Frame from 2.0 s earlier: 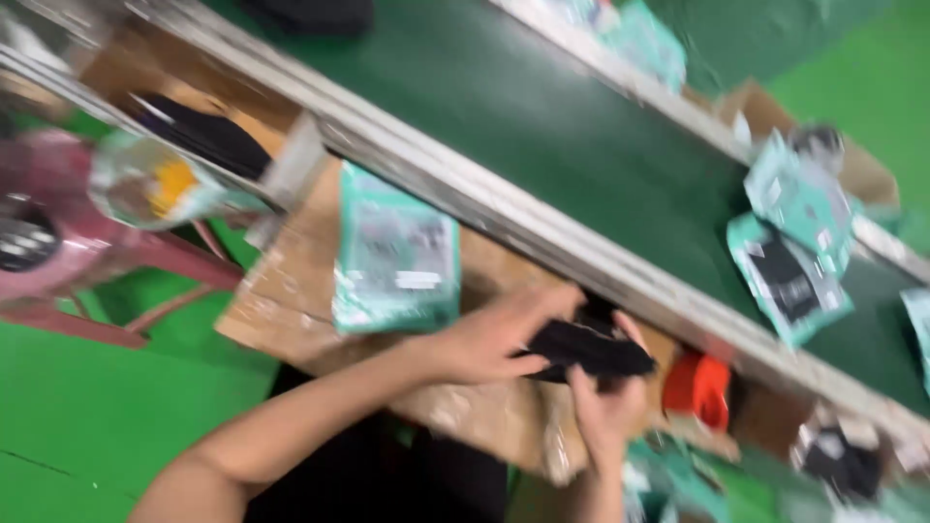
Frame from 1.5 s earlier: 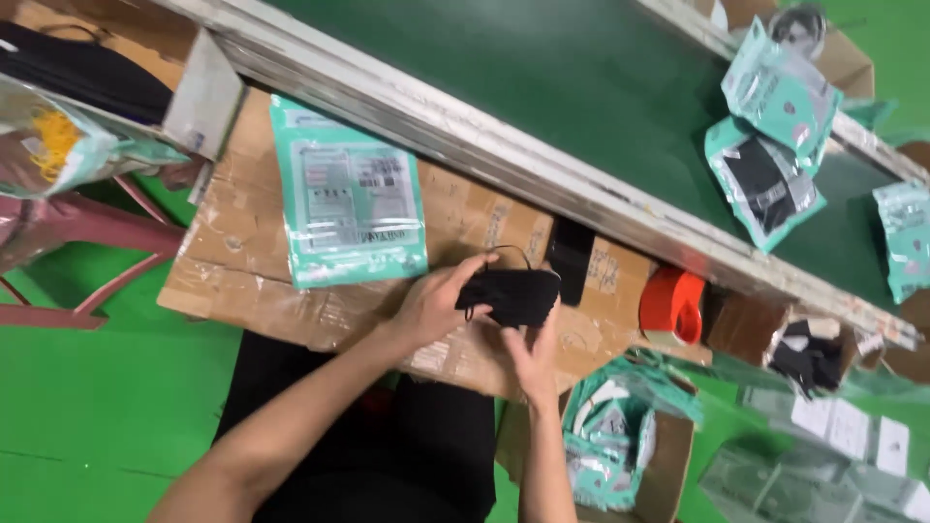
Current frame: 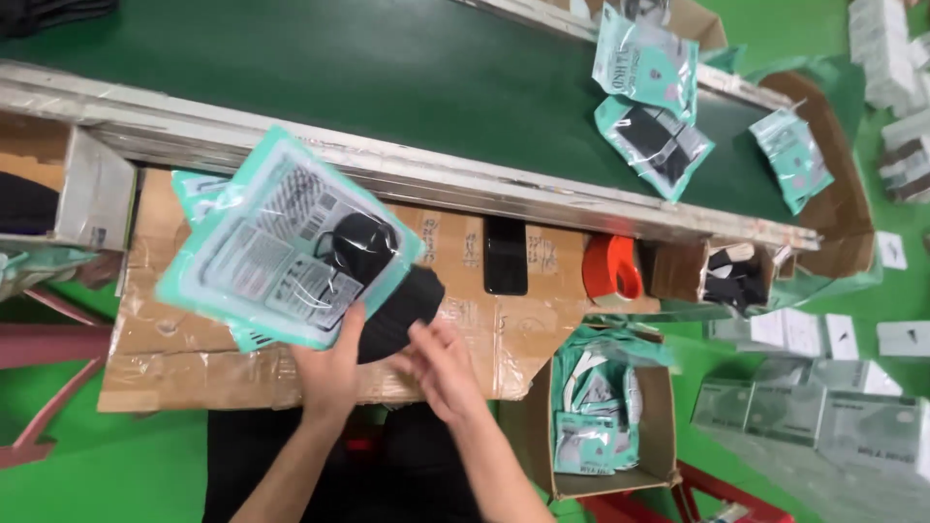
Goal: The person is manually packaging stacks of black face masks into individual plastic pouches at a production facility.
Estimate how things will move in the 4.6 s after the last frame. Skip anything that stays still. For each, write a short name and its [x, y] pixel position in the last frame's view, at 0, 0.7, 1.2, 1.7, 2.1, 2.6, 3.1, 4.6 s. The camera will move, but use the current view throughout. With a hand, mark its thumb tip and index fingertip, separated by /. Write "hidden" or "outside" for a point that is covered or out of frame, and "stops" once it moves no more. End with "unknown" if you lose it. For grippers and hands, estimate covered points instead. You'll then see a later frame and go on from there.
stack of black face masks: [385, 291] [416, 338] [413, 351] [426, 346] hidden hidden hidden hidden
stack of black face masks: [44, 12] [44, 12] [44, 12] [44, 12] [261, 31] [461, 182] [445, 319] [388, 330]
teal plastic mask pouch: [291, 240] [436, 318] [435, 321] [448, 334] [630, 118] [607, 123] stops
teal plastic mask pouch: hidden [275, 262] [275, 262] [275, 262] [275, 262] [275, 262] [275, 262] [361, 255]
left hand: [366, 316]/[362, 304] [383, 307]/[381, 291] [392, 314]/[387, 308] [440, 326]/[432, 315] [137, 33]/outside [415, 187]/[438, 163] [426, 359]/[394, 262] [352, 324]/[320, 298]
right hand: [435, 324]/[431, 308] [494, 308]/[520, 273] [490, 304]/[482, 295] [460, 331]/[466, 323] [567, 206]/[596, 171] [521, 263]/[565, 212] [440, 340]/[487, 270] [416, 297]/[421, 282]

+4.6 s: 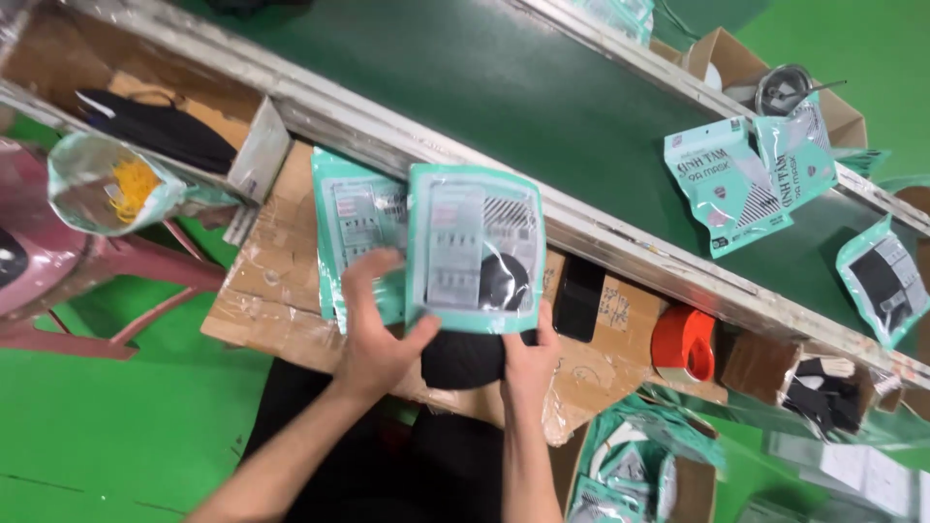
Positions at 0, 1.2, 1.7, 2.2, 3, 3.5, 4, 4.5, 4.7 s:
stack of black face masks: [472, 327] outside hidden hidden hidden hidden hidden hidden hidden
stack of black face masks: [370, 115] [370, 115] [370, 115] [370, 115] [565, 193] [555, 346] [546, 336] [473, 306] [479, 330]
teal plastic mask pouch: [474, 250] [474, 378] [396, 318] [517, 325] [769, 200] stops
teal plastic mask pouch: [360, 240] [360, 240] [360, 240] [360, 240] [360, 240] [360, 240] [360, 240] [426, 232] [459, 237]
left hand: [443, 313]/[426, 280] [417, 375]/[394, 379] [383, 350]/[380, 332] [453, 394]/[452, 376] [570, 218]/[594, 211] [531, 391]/[537, 286] [487, 331]/[495, 302] [442, 274]/[445, 257] [452, 283]/[454, 270]

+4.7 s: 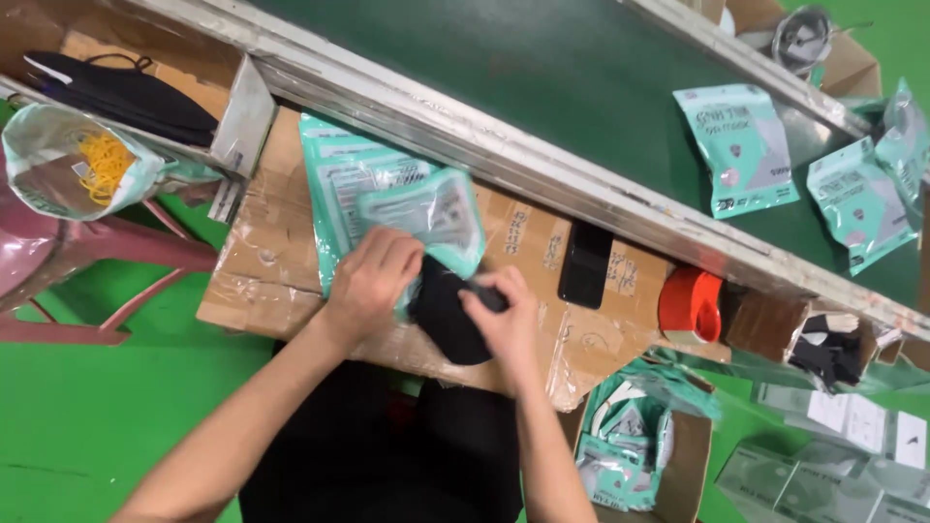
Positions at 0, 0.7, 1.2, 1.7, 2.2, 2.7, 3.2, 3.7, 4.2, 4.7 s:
stack of black face masks: [453, 309] [474, 284] [485, 324] [500, 375] [490, 353] hidden hidden hidden hidden hidden
stack of black face masks: outside outside outside outside outside [439, 18] [595, 296] [509, 316] [511, 328] [530, 292]
teal plastic mask pouch: [418, 225] [399, 218] [485, 345] [493, 355] [500, 337] [747, 168] stops
left hand: [420, 266]/[422, 252] [447, 302]/[444, 289] [507, 353]/[514, 322] [473, 337]/[473, 329] [492, 326]/[495, 318] [438, 71]/outside [525, 260]/[573, 240] [493, 359]/[484, 261] [500, 365]/[489, 269] [415, 288]/[418, 267]
right hand: [467, 292]/[472, 282] [496, 328]/[504, 304] [497, 354]/[514, 335] [575, 338]/[576, 331] [548, 321]/[549, 316] [595, 284]/[617, 258] [587, 303]/[657, 241] [503, 328]/[561, 268] [487, 349]/[565, 286] [548, 300]/[558, 286]

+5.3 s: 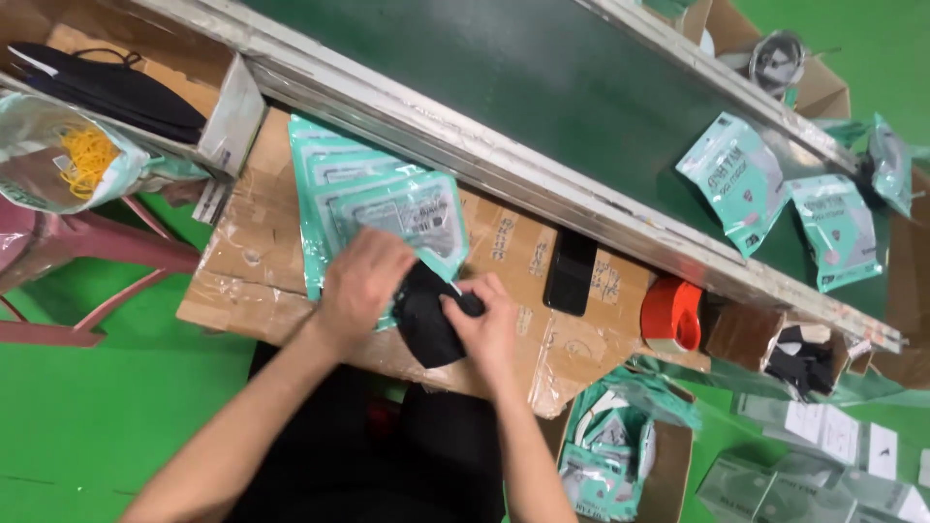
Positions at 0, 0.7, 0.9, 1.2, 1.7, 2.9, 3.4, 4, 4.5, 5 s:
stack of black face masks: [433, 312] [450, 285] [504, 272] [513, 263] [526, 327] hidden hidden hidden hidden hidden
stack of black face masks: outside outside outside outside outside [447, 5] [505, 47] [513, 350] [500, 317] [448, 341]
teal plastic mask pouch: [400, 225] [380, 198] [438, 234] [471, 260] [483, 313] [702, 191] [722, 175] stops
teal plastic mask pouch: hidden hidden [409, 266] [409, 266] [409, 266] [409, 266] [409, 266] [409, 266] [379, 246] [426, 260]
left hand: [416, 271]/[417, 262] [423, 291]/[421, 275] [441, 325]/[441, 299] [467, 331]/[469, 320] [491, 326]/[495, 303] [374, 44]/outside [469, 66]/[492, 35] [491, 375]/[489, 277] [399, 300]/[406, 288] [426, 306]/[435, 288]
right hand: [448, 297]/[451, 285] [472, 326]/[475, 303] [482, 320]/[475, 320] [483, 318]/[483, 307] [529, 340]/[545, 313] [701, 248]/[744, 241] [570, 309]/[583, 284] [490, 361]/[546, 305] [523, 314]/[523, 301] [461, 317]/[473, 314]

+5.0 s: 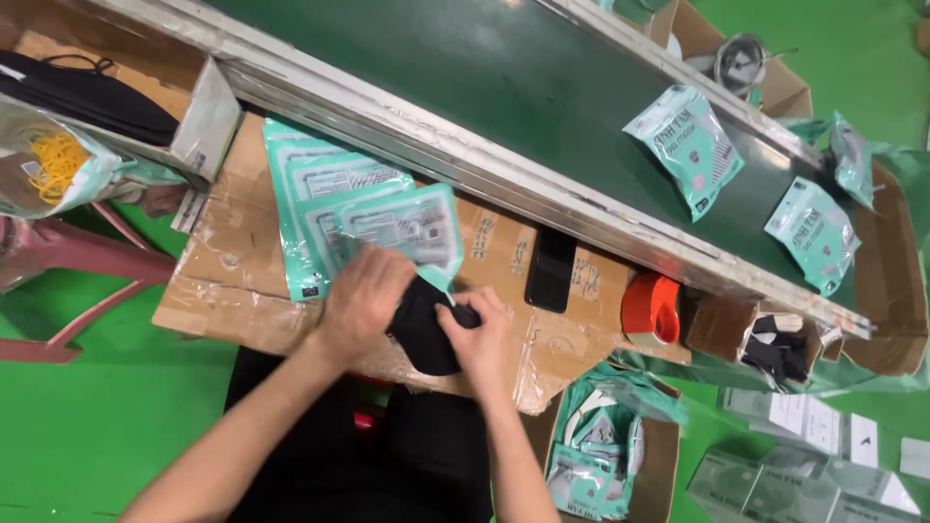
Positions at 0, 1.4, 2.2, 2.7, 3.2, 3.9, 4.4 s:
stack of black face masks: [432, 324] [487, 337] [468, 414] hidden hidden hidden hidden
stack of black face masks: outside outside outside outside outside [520, 292] [479, 319]
teal plastic mask pouch: [400, 232] [434, 333] [426, 366] [675, 133] [691, 165] stops
teal plastic mask pouch: hidden [347, 267] [347, 267] [361, 232] [339, 234] stops
left hand: [408, 291]/[416, 272] [413, 331]/[418, 313] [399, 349]/[401, 339] [384, 320]/[400, 283] outside [469, 321]/[485, 261] [442, 330]/[449, 271]
right hand: [444, 304]/[456, 301] [473, 353]/[499, 331] [488, 366]/[493, 356] [647, 205]/[675, 192] [468, 328]/[470, 305] [507, 315]/[538, 281] [471, 341]/[493, 302]

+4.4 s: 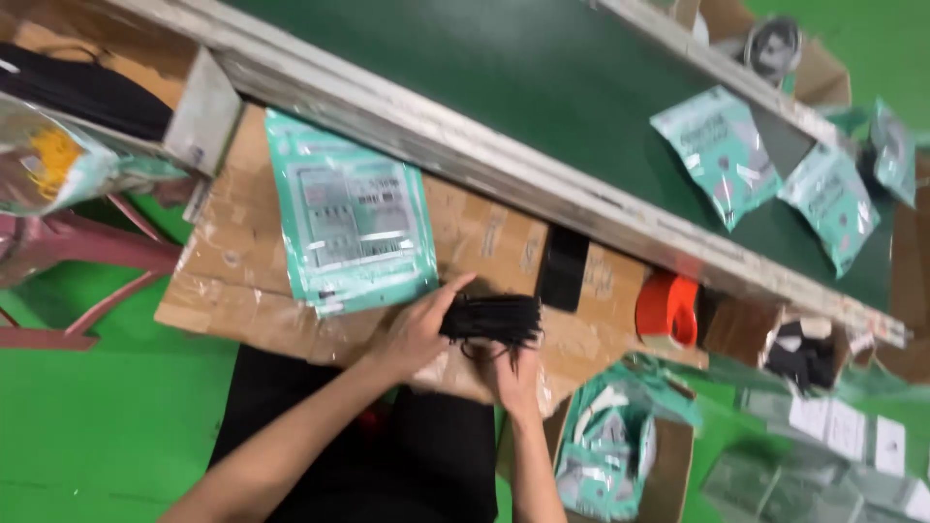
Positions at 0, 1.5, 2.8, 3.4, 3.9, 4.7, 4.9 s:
stack of black face masks: [491, 320] [582, 358] [772, 497] [632, 418] [558, 411] hidden hidden
stack of black face masks: outside outside outside outside outside [552, 25] [604, 326]
teal plastic mask pouch: [359, 225] [382, 240] [500, 387] [493, 368] [518, 326] [749, 182] [749, 182]
left hand: [454, 325]/[463, 267] [396, 316]/[385, 289] [451, 336]/[455, 319] [467, 344]/[478, 334] [498, 319]/[497, 285] [475, 53]/[489, 39] [516, 300]/[538, 278]
right hand: [483, 337]/[507, 299] [461, 323]/[474, 306] [556, 354]/[557, 352] [531, 354]/[532, 354] [535, 329]/[550, 306] [588, 303]/[611, 274] [533, 317]/[597, 266]

